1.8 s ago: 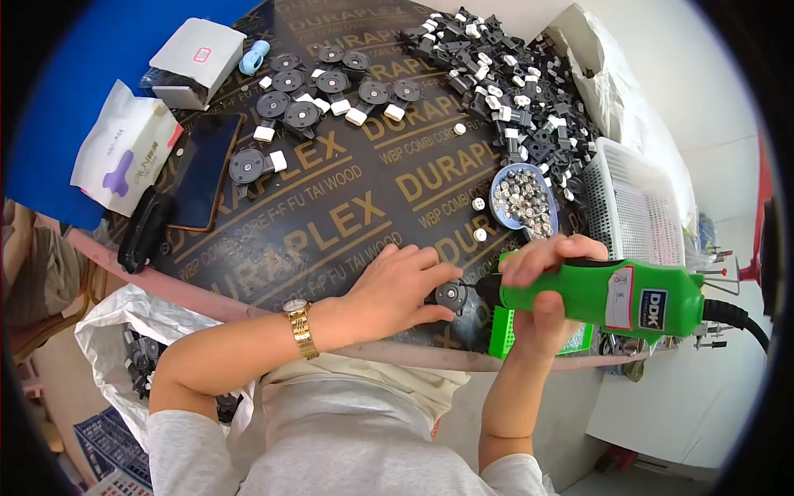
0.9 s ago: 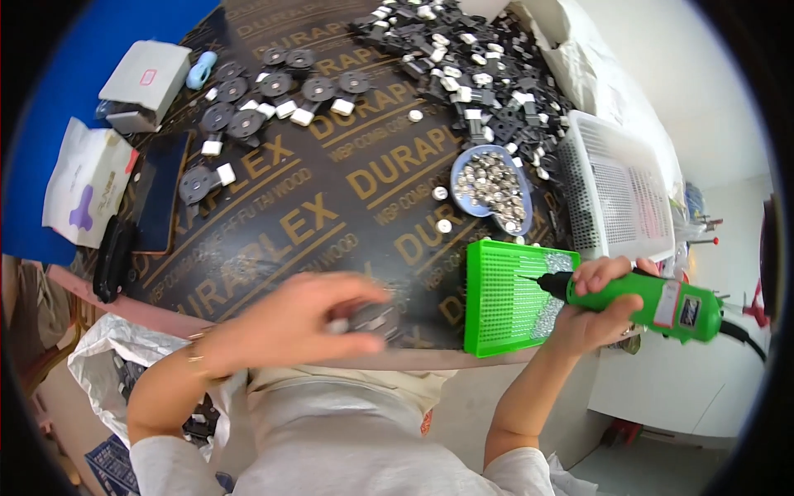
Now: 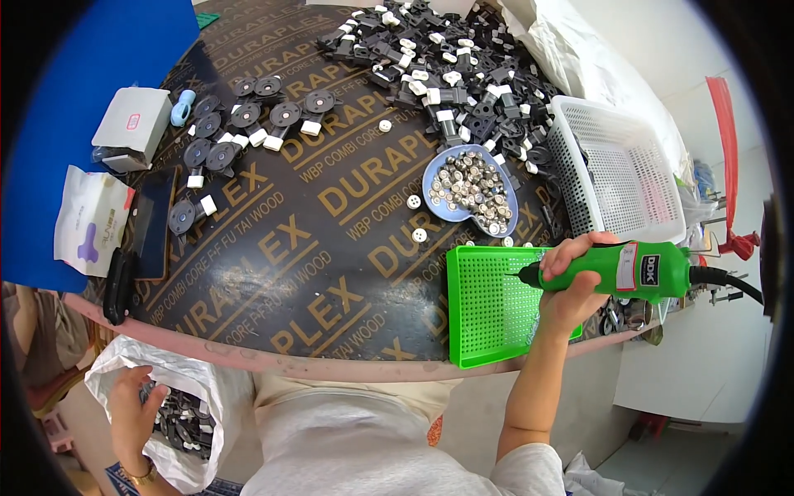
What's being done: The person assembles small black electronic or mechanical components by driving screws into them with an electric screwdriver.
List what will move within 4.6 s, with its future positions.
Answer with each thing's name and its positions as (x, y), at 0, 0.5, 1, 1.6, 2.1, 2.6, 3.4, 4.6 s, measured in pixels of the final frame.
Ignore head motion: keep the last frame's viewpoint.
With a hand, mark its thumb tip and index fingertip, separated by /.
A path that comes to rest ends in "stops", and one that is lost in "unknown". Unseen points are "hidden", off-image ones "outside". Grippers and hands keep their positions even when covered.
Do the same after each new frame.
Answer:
green electric screwdriver: (610, 270) (629, 294) (620, 295) (552, 234) (510, 196) (608, 249) (615, 261) (501, 184)
black round component with white end: (182, 217) (182, 217) (333, 278) (390, 269) (392, 269) (389, 268) (387, 267) (397, 270)
left hand: (157, 392)/(145, 372) (184, 306)/(172, 282) (324, 303)/(335, 283) (380, 292)/(395, 272) (380, 290)/(392, 272) (382, 289)/(389, 270) (377, 290)/(389, 270) (382, 298)/(404, 276)
right hand: (594, 282)/(595, 230) (630, 299)/(629, 240) (626, 333)/(596, 220) (479, 278)/(487, 180) (389, 224)/(443, 184) (541, 242)/(550, 193) (578, 248)/(586, 230) (367, 223)/(422, 176)

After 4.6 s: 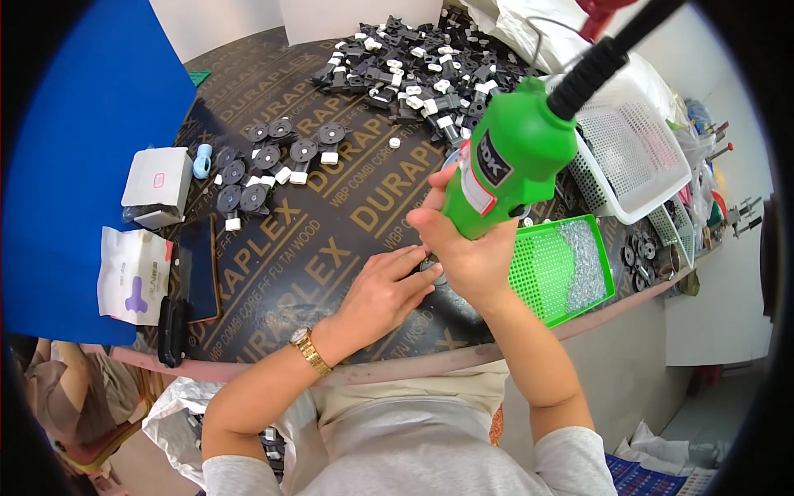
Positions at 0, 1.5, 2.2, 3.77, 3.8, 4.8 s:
green electric screwdriver: (499, 167) (629, 228) (621, 252) (637, 239) (641, 242) (646, 246)
black round component with white end: (432, 267) (423, 270) (427, 270) (342, 325) (310, 338) hidden
left hand: (423, 295)/(439, 271) (417, 297)/(434, 269) (427, 295)/(436, 270) (356, 341)/(342, 320) (329, 355)/(318, 334) (351, 187)/(338, 147)
right hand: (398, 223)/(434, 176) (609, 239)/(596, 198) (636, 298)/(584, 204) (620, 255)/(608, 200) (624, 257)/(613, 203) (630, 260)/(623, 205)

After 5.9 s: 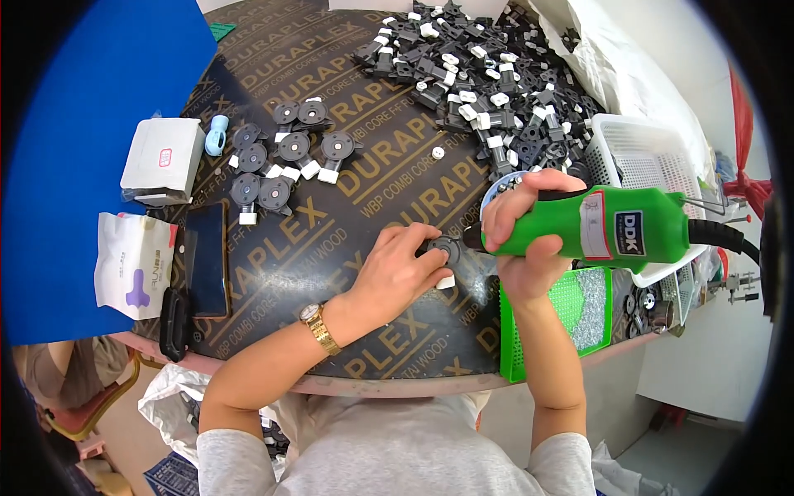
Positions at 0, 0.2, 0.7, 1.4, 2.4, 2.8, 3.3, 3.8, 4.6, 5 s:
green electric screwdriver: (586, 227) (577, 221) (549, 180) (651, 307) (660, 306) (593, 244) (579, 238) (550, 189) (642, 335) (640, 334)
black round component with white end: (443, 252) (442, 251) (440, 251) (450, 255) (460, 263) (454, 264) (454, 265) (453, 266) (440, 291) (428, 300)
left hand: (444, 276)/(442, 258) (444, 273)/(439, 259) (444, 274)/(438, 260) (441, 273)/(438, 259) (446, 282)/(455, 239) (449, 283)/(457, 216) (450, 283)/(460, 219) (451, 282)/(461, 218) (426, 310)/(439, 269) (416, 320)/(428, 275)
right hand: (559, 247)/(531, 169) (536, 244)/(522, 172) (465, 188)/(487, 167) (641, 324)/(632, 267) (657, 332)/(635, 248) (562, 269)/(537, 188) (532, 264)/(521, 188) (457, 205)/(483, 171) (624, 353)/(627, 290) (623, 351)/(626, 291)

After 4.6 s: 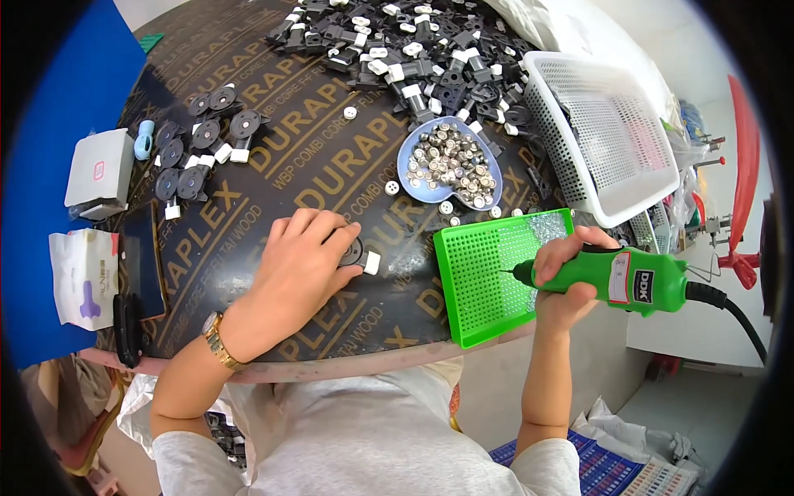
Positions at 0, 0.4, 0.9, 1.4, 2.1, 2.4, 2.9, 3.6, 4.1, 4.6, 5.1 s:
green electric screwdriver: (610, 277) (608, 275) (612, 279) (594, 297) (491, 303) (482, 310) (470, 255) (636, 275) (638, 274) (618, 192) (616, 272)
black round component with white end: (349, 252) (337, 263) (338, 270) (355, 285) (359, 284) (359, 283) (362, 285) hidden hidden hidden hidden
black round component with white end: (244, 124) (244, 124) (244, 124) (244, 124) (244, 124) (244, 124) (244, 124) (244, 124) (254, 140) (306, 236) (361, 266)
left hand: (353, 278)/(355, 231) (343, 290)/(344, 239) (348, 293)/(343, 249) (368, 309)/(357, 266) (370, 309)/(360, 266) (370, 309)/(360, 266) (374, 304)/(357, 275) (208, 384)/(189, 350) (256, 164)/(253, 139) (306, 272)/(309, 238) (356, 312)/(364, 266)
right hand: (589, 300)/(583, 225) (588, 297)/(583, 227) (597, 295)/(589, 228) (608, 373)/(566, 229) (469, 395)/(426, 237) (435, 394)/(413, 240) (354, 255)/(398, 205) (625, 280)/(621, 225) (615, 274)/(622, 223) (584, 186)/(592, 159) (585, 285)/(591, 228)

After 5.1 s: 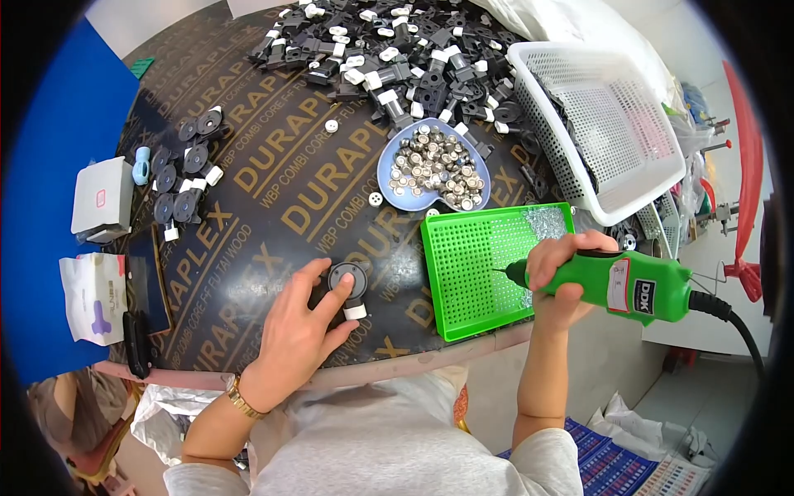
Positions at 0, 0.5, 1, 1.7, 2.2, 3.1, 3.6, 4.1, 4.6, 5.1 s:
green electric screwdriver: (610, 283) (630, 283) (478, 236) (450, 177) (561, 315) (612, 287) (610, 292) (552, 290) (477, 275) (446, 270)
black round component with white end: (347, 280) (350, 257) (360, 256) (368, 257) (418, 292) (336, 258) (337, 257) (386, 275) (381, 276) (376, 275)
left hand: (347, 324)/(351, 280) (353, 303)/(357, 256) (363, 296)/(364, 253) (378, 298)/(373, 257) (409, 325)/(419, 290) (340, 303)/(342, 254) (340, 303)/(343, 254) (380, 316)/(394, 274) (382, 313)/(391, 275) (379, 308)/(387, 275)
right hand: (574, 298)/(584, 233) (604, 297)/(600, 212) (408, 271)/(411, 167) (339, 206)/(372, 162) (526, 374)/(511, 262) (593, 310)/(590, 241) (583, 311)/(585, 242) (554, 373)/(502, 222) (406, 340)/(423, 213) (330, 299)/(383, 209)

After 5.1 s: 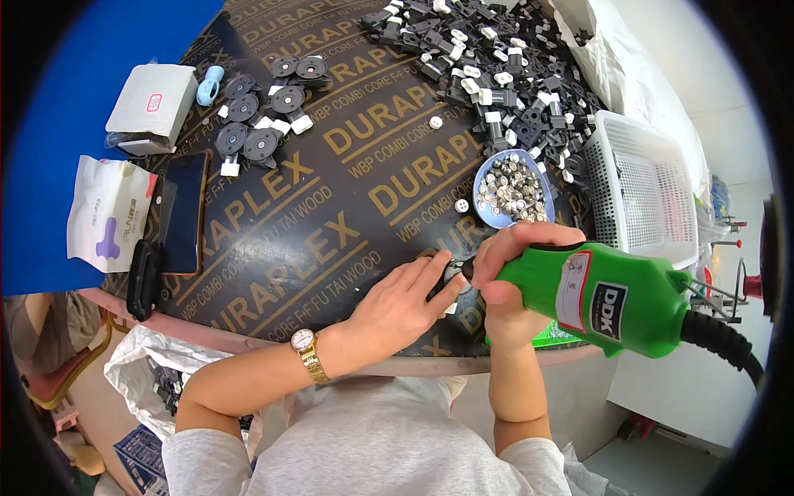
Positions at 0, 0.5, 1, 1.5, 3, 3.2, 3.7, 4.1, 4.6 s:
green electric screwdriver: (577, 289) (652, 339) (633, 348) (648, 358) (659, 331) (648, 325) (633, 334) (630, 339) (658, 337)
black round component with white end: (452, 275) (433, 277) (421, 285) (419, 290) (377, 307) (209, 401) hidden hidden hidden
black round component with white end: (288, 99) (288, 99) (288, 99) (288, 99) (288, 99) (288, 99) (288, 99) (288, 99) (405, 217)
left hand: (436, 306)/(458, 277) (413, 309)/(439, 277) (399, 310)/(430, 283) (409, 312)/(423, 291) (385, 328)/(377, 302) (228, 415)/(222, 387) (196, 387)/(179, 371) (305, 202)/(300, 153) (390, 253)/(398, 215)
right hand: (473, 290)/(523, 225) (635, 365)/(641, 292) (612, 366)/(623, 302) (632, 395)/(642, 310) (639, 361)/(643, 275) (635, 332)/(635, 281) (610, 344)/(618, 293) (613, 347)/(622, 299) (650, 361)/(642, 290)

